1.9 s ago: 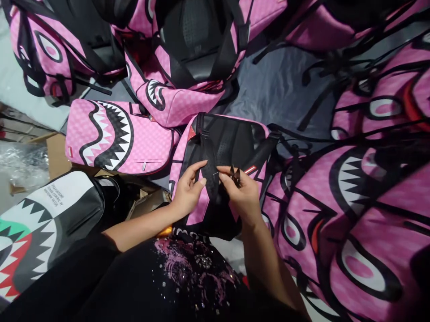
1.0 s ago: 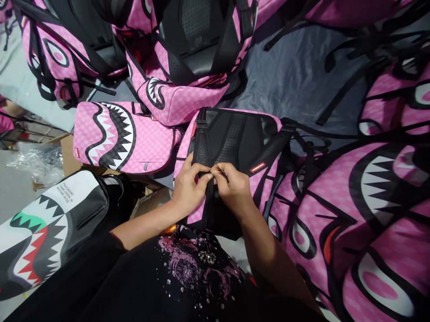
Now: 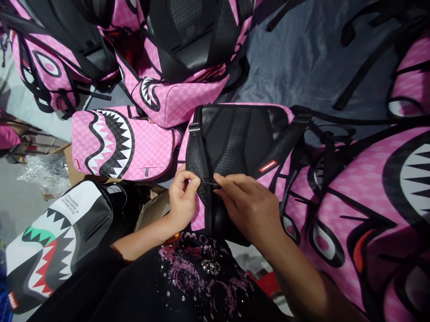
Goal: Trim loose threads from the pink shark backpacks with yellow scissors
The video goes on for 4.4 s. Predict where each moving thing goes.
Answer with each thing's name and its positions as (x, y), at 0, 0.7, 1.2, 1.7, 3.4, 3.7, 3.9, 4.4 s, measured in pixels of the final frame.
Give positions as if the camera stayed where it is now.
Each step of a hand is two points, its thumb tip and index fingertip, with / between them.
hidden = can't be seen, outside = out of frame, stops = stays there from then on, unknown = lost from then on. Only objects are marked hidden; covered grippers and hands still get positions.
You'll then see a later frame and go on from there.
pink shark backpack: (239, 161) (237, 159) (236, 160) (235, 161) (235, 183) stops
yellow air blow gun: (174, 238) (174, 238) (174, 238) (174, 238) (174, 238) (174, 238) (177, 256) (188, 314)
small dark thread snips: (212, 183) (202, 183) (200, 184) (198, 184) (250, 241) hidden hidden hidden
left hand: (198, 177)/(195, 183) (192, 179)/(191, 185) (192, 181)/(189, 187) (190, 182)/(189, 189) (202, 211)/(192, 195) (197, 246)/(193, 238) (212, 282)/(212, 279) (197, 270)/(201, 258)
right hand: (218, 187)/(214, 177) (211, 187)/(206, 179) (213, 187)/(204, 179) (209, 187)/(201, 180) (262, 232)/(255, 232) unknown

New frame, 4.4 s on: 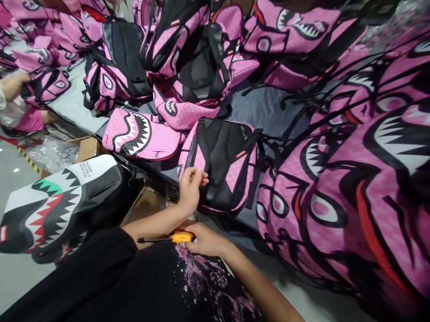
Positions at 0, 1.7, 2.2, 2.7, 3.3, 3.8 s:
pink shark backpack: (220, 164) (212, 156) (217, 158) (218, 160) (220, 157) (220, 155)
yellow air blow gun: (181, 237) (268, 179) (284, 177) (228, 223) (227, 212) (235, 215)
left hand: (200, 169)/(201, 174) (218, 188)/(217, 174) (220, 182)/(223, 170) (179, 156)/(180, 159) (189, 159)/(198, 163) (186, 156)/(196, 162)
right hand: (188, 245)/(172, 238) (260, 183)/(269, 188) (267, 183)/(276, 185) (229, 233)/(234, 228) (225, 220)/(234, 211) (233, 223)/(241, 217)

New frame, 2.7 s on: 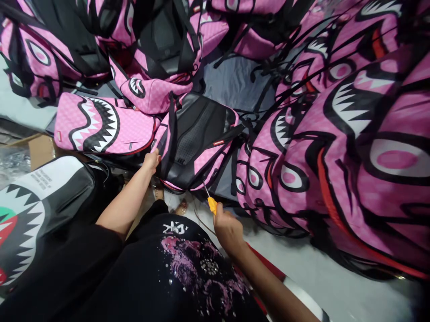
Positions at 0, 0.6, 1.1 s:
yellow air blow gun: (213, 206) (211, 193) (218, 195)
left hand: (155, 145)/(156, 149) (166, 147)/(177, 150) (162, 145)/(175, 149)
right hand: (214, 212)/(218, 207) (210, 201)/(217, 190) (217, 202)/(223, 194)

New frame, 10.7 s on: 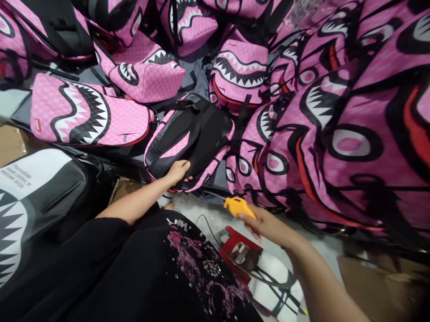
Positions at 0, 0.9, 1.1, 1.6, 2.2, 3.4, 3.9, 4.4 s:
pink shark backpack: (190, 143) (199, 136) (199, 136) (209, 136) (207, 134) (203, 134) (198, 136) (199, 137)
yellow air blow gun: (239, 207) (207, 188) (210, 190) (203, 190) (204, 191) (209, 188) (213, 195) (199, 213)
left hand: (190, 165)/(193, 166) (163, 143)/(164, 145) (163, 143)/(164, 145) (188, 156)/(183, 148) (201, 156)/(201, 161) (163, 144)/(174, 149) (160, 141)/(175, 144) (162, 143)/(173, 149)
right hand: (242, 210)/(241, 211) (215, 198)/(215, 191) (214, 200)/(215, 190) (204, 200)/(207, 186) (204, 202)/(208, 188) (208, 190)/(214, 181) (210, 197)/(212, 194) (199, 220)/(199, 215)

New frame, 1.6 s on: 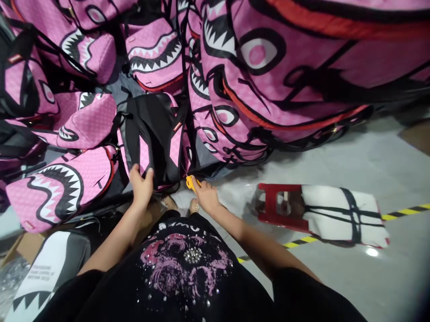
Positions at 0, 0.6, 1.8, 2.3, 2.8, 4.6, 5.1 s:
pink shark backpack: (155, 139) (156, 136) (155, 138) (151, 143) (150, 145) (150, 151) (140, 140)
yellow air blow gun: (191, 182) (191, 184) (199, 175) (203, 180) (200, 205) hidden hidden
left hand: (150, 168)/(143, 164) (167, 157)/(170, 161) (131, 170)/(141, 168) (126, 170)/(139, 164) (126, 172)/(139, 169) (137, 143)/(138, 141) (132, 129)/(137, 129)
right hand: (198, 190)/(193, 176) (197, 193)/(193, 177) (199, 178)/(199, 166) (200, 185)/(203, 179) (202, 213)/(202, 207) unknown

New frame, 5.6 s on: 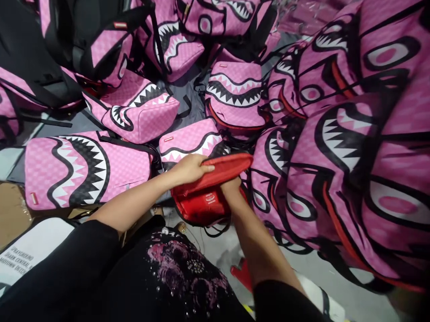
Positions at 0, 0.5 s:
left hand: (212, 166)/(208, 169) (220, 161)/(213, 166)
right hand: (216, 170)/(217, 169) (220, 197)/(214, 206)

